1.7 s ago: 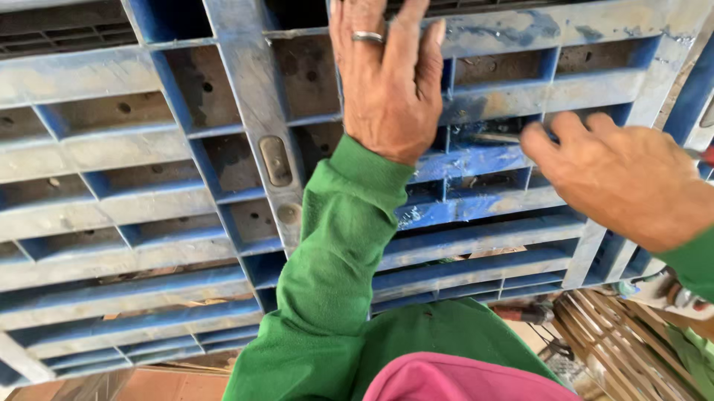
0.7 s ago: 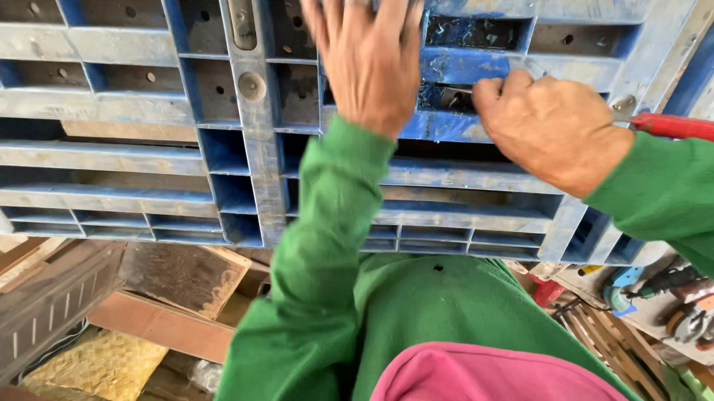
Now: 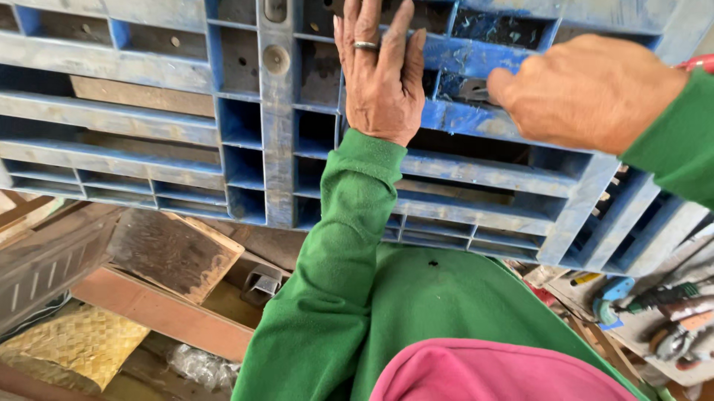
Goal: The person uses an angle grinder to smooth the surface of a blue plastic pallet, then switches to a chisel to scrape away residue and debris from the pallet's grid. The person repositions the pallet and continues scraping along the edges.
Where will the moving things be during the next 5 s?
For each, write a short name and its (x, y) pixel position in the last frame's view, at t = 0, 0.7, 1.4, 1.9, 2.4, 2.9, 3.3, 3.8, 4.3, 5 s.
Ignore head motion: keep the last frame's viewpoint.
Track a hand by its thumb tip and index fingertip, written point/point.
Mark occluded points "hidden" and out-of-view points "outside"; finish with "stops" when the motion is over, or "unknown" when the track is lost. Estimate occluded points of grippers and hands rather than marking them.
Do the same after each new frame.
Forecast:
blue plastic pallet: (284, 106) (278, 94) (271, 81) (312, 124) (312, 124) (312, 124) (312, 124) (312, 124) (312, 124) (500, 29)
long knife with red handle: (482, 92) (451, 96) (443, 123) (554, 283) (489, 281) (525, 232) (526, 198) (546, 213) (462, 226) (682, 300)
right hand: (533, 107)/(539, 93) (470, 117)/(483, 130) (477, 134)/(495, 138) (651, 238)/(605, 231) (530, 314)/(484, 304) (531, 280)/(520, 243) (548, 243)/(528, 209) (565, 263)/(550, 221) (485, 281)/(487, 231) (640, 303)/(673, 302)

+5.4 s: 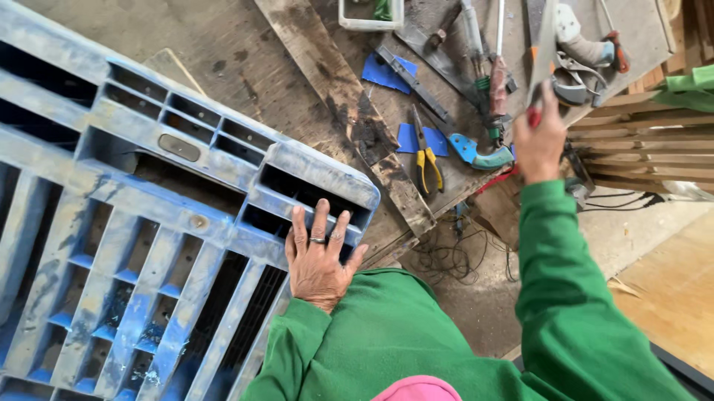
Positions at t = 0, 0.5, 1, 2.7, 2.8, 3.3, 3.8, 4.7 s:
blue plastic pallet: (145, 223) (111, 346) (178, 362) (225, 366) (218, 373) outside outside outside
long knife with red handle: (541, 69) hidden hidden hidden hidden hidden (535, 296) hidden
left hand: (363, 248)/(346, 214) (366, 248)/(343, 215) (248, 396)/(230, 397) outside outside outside outside outside

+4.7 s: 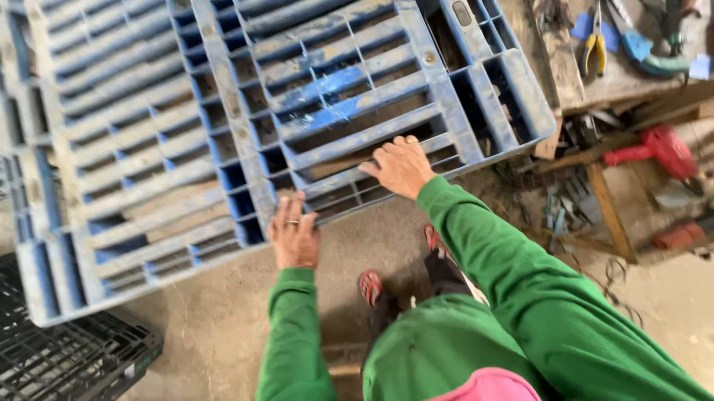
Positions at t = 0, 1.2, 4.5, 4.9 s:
blue plastic pallet: (234, 117) (349, 94) hidden (324, 225)
left hand: (314, 225)/(314, 218) (452, 114)/(442, 133) (400, 259)/(359, 262) (327, 257)/(338, 240)
right hand: (365, 166)/(385, 163) outside unknown

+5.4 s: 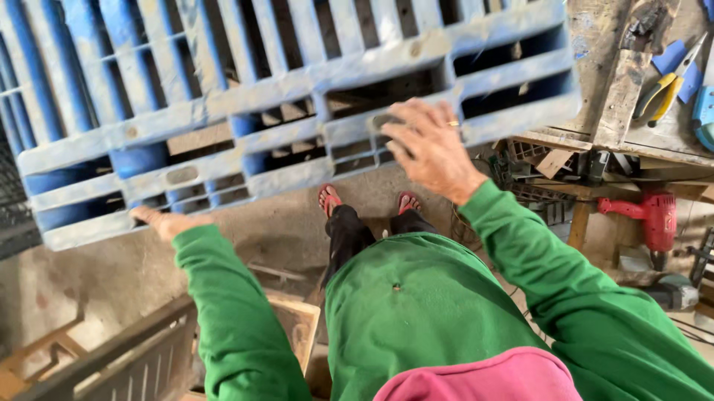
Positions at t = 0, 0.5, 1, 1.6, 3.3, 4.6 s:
blue plastic pallet: (279, 95) (259, 37) outside outside (197, 150) outside
left hand: (138, 207)/(170, 207) (198, 179)/(187, 180) (41, 84)/(67, 106) outside (371, 108)/(333, 113) (357, 115)/(319, 103)
right hand: (393, 146)/(391, 129) (394, 117)/(397, 95) (255, 133)/(260, 99) (267, 141)/(268, 107) (387, 234)/(386, 229) outside

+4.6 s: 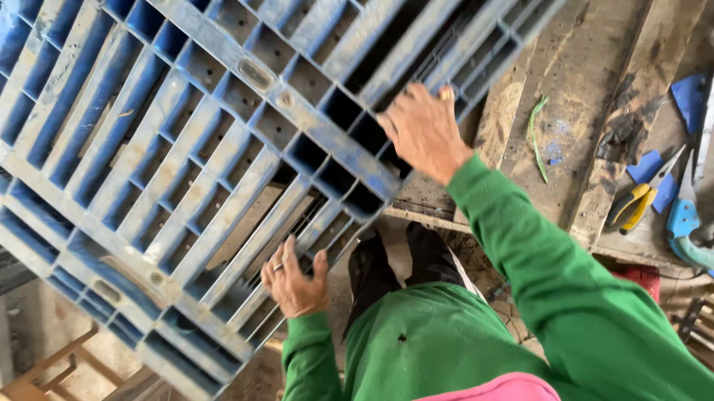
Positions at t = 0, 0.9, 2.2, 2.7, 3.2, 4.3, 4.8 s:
blue plastic pallet: (218, 145) (266, 136) (281, 259) (260, 275) (241, 289) (273, 173) (304, 147)
left hand: (321, 252)/(287, 238) (248, 271)/(234, 258) (276, 280)/(236, 268) (345, 368)/(337, 348) (345, 372)/(340, 354) (339, 280)/(311, 265) (341, 273)/(306, 260)
right hand: (379, 123)/(399, 132) (345, 180)/(361, 184) (358, 204)/(370, 200) unknown

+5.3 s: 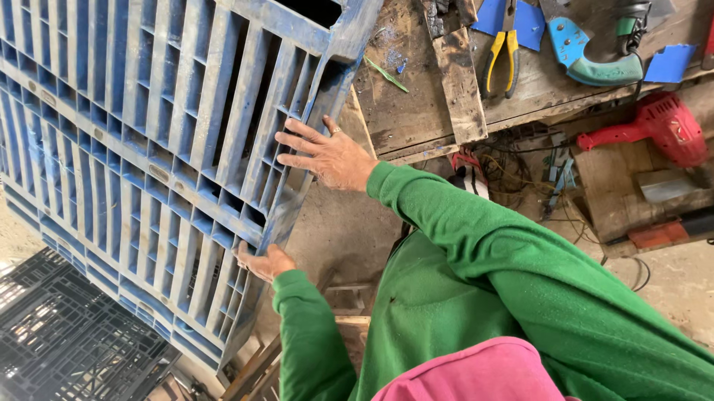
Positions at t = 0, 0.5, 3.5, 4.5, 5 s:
blue plastic pallet: (151, 156) (129, 130) hidden (136, 133) (134, 136)
long knife with red handle: (710, 42) hidden (364, 206) (367, 149) (340, 169)
left hand: (273, 242)/(242, 239) (337, 77)/(315, 43) unknown
right hand: (313, 174)/(278, 156) (324, 163)/(306, 150) (361, 208)/(363, 204) (375, 163)/(378, 157) (355, 175)/(360, 167)

